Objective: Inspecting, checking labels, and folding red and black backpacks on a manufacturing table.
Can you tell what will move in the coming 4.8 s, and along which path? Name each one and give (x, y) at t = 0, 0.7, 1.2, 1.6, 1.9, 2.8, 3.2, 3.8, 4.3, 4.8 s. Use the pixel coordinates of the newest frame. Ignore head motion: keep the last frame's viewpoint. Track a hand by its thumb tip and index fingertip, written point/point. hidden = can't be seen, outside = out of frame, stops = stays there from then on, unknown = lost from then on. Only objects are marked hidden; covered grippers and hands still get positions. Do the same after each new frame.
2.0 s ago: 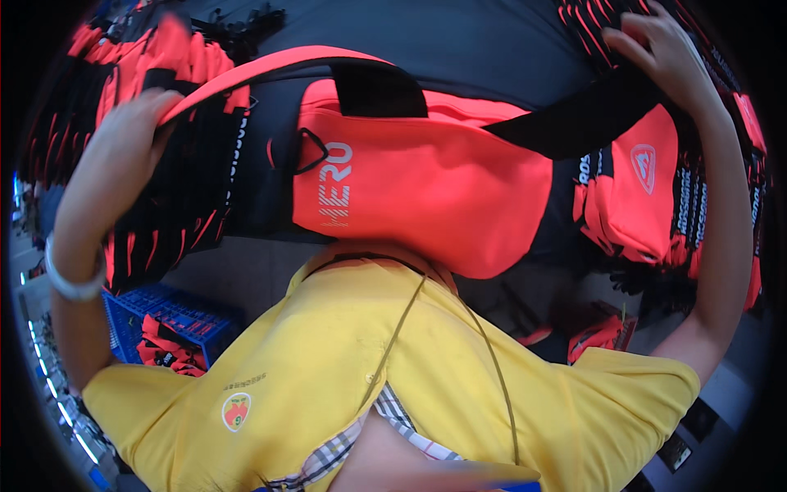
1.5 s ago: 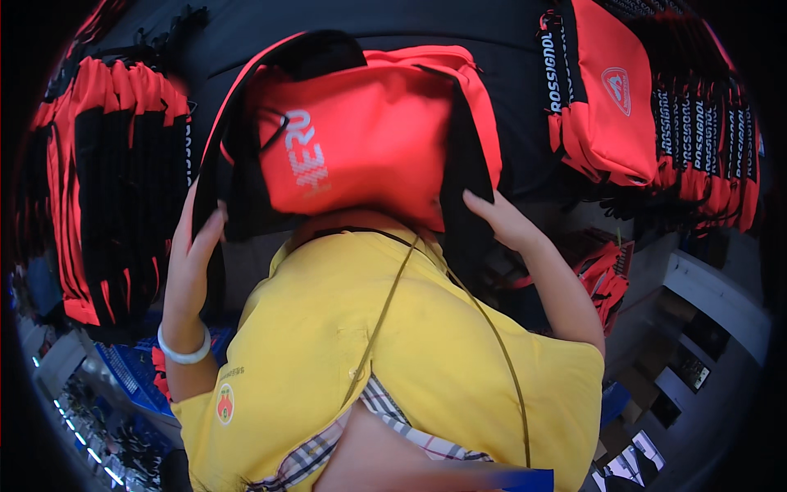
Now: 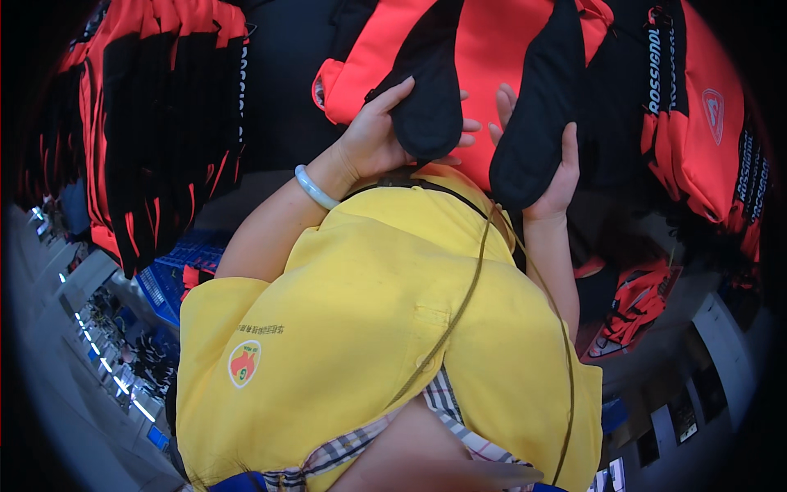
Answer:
red and black backpack: (473, 74) (460, 73) (442, 83) (434, 78) (428, 76) (431, 80) (440, 88) (444, 91) stops
left hand: (411, 74)/(462, 96) (407, 121)/(442, 145) (422, 178)/(431, 159) (399, 170)/(402, 169) (389, 147)/(396, 162) (440, 177)/(451, 148) (460, 195)/(462, 151) (457, 190)/(453, 145) (457, 187)/(457, 152) (456, 193)/(458, 155)
right hand: (577, 124)/(524, 88) (511, 163)/(523, 151) (448, 186)/(442, 177) (443, 196)/(433, 184) (448, 179)/(438, 176) (441, 196)/(457, 182) (476, 187)/(475, 183) (475, 180)/(480, 186) (477, 178)/(473, 186) (483, 172)/(482, 182)

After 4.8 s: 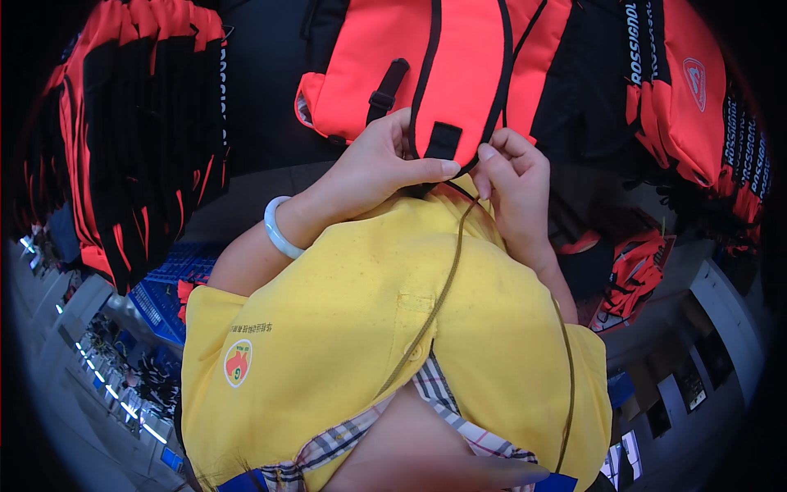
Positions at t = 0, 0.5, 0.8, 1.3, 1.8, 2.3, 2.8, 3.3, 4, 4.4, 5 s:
red and black backpack: (437, 68) (439, 67) (440, 66) (434, 65) (412, 65) (413, 60) (392, 65) (389, 65) (380, 60) stops
left hand: (456, 169)/(453, 132) (450, 161)/(450, 135) (439, 166)/(439, 131) (400, 149)/(389, 108) (391, 120)/(398, 118) (390, 130)/(372, 117) (353, 138)/(361, 158) (371, 149)/(367, 171) (325, 153)/(341, 170) (317, 154)/(333, 169) (327, 149)/(337, 164)
right hand: (479, 148)/(479, 157) (486, 150)/(475, 148) (486, 138)/(493, 111) (426, 118)/(434, 104) (419, 94)/(425, 116) (400, 99)/(403, 100) (381, 124)/(385, 116) (378, 131)/(386, 125) (373, 140)/(364, 129) (370, 131)/(366, 150) (370, 140)/(369, 149)

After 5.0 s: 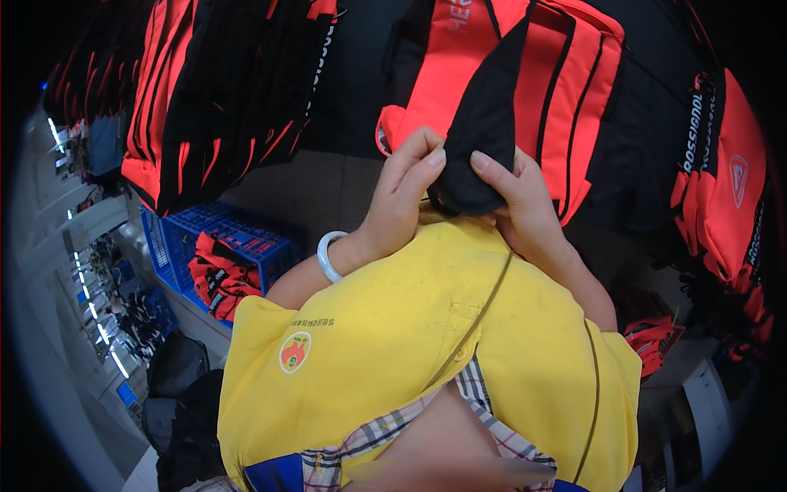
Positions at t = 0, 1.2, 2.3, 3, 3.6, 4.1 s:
red and black backpack: (507, 92) (505, 90) (500, 98) (499, 95) (500, 104) (506, 112)
left hand: (441, 148)/(443, 164) (455, 119)/(479, 138) (460, 113)/(469, 143) (479, 153)/(495, 144) (496, 195)/(488, 139) (500, 198)/(502, 150)
right hand: (480, 154)/(472, 161) (482, 167)/(471, 161) (475, 190)/(469, 169) (476, 183)/(473, 193) (532, 167)/(521, 180) (520, 207)/(511, 213)

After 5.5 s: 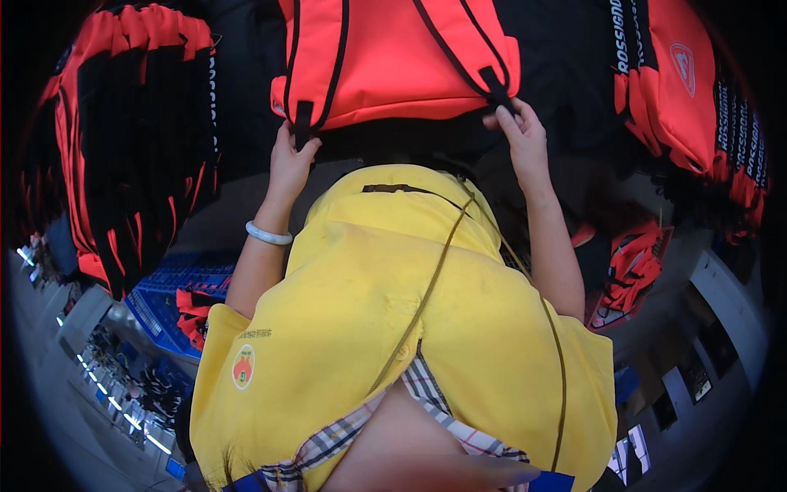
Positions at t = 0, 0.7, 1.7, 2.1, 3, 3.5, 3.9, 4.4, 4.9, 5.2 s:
red and black backpack: (396, 55) (388, 55) (396, 63) (362, 117) (348, 197) (357, 201) (356, 205) (370, 146) (388, 107) (386, 86)
left hand: (318, 143)/(303, 122) (285, 200)/(284, 192) (296, 251)/(281, 246) (290, 274)/(277, 261) (328, 325)/(333, 280) (330, 329)/(337, 279) (332, 332)/(343, 279) (293, 284)/(294, 253) (271, 249)/(267, 230) (294, 250)/(297, 244)
right hand: (502, 111)/(499, 99) (488, 184)/(495, 178) (477, 234)/(485, 230) (475, 251)/(488, 245) (409, 292)/(400, 271) (416, 288)/(404, 281) (422, 289)/(404, 281) (465, 273)/(461, 253) (560, 241)/(558, 234) (538, 231)/(536, 219)

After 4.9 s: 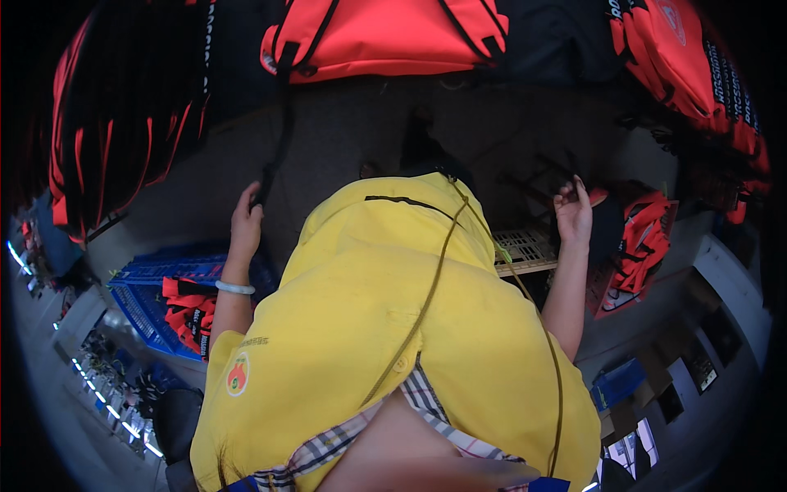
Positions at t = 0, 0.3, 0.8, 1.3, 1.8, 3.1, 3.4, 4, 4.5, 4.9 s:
red and black backpack: (387, 33) (385, 23) (381, 22) outside outside (391, 12) (392, 33) (405, 15) (398, 17) (396, 10)
left hand: (257, 203)/(254, 183) (283, 204)/(287, 199) (282, 221)/(282, 215) (255, 63)/(256, 55) (308, 81)/(305, 94) (192, 80)/(190, 84) (284, 100)/(299, 116) (295, 61)/(310, 76) (292, 63)/(317, 73) (291, 69)/(319, 74)
right hand: (579, 184)/(575, 177) (553, 177)/(549, 165) (558, 175)/(548, 171) (536, 88)/(534, 82) (511, 82)/(505, 90) (592, 67)/(589, 65) (491, 99)/(485, 121) (503, 65)/(496, 85) (495, 76)/(484, 87) (492, 91)/(485, 88)

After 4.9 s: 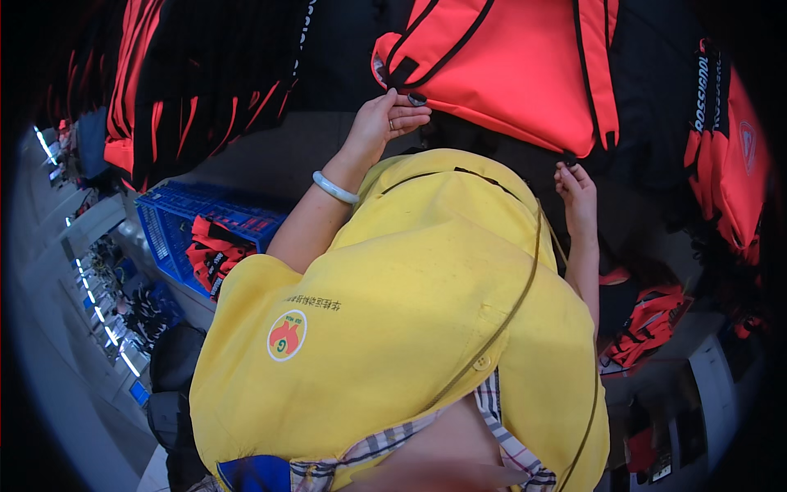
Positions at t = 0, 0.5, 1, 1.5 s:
red and black backpack: (507, 64) (510, 62) (516, 29) (623, 15)
left hand: (391, 89)/(415, 102) (348, 63)/(348, 60) (419, 82)/(368, 46) (504, 116)/(508, 96)
right hand: (564, 170)/(559, 164) (605, 167)/(604, 161) (602, 130)/(606, 133) unknown

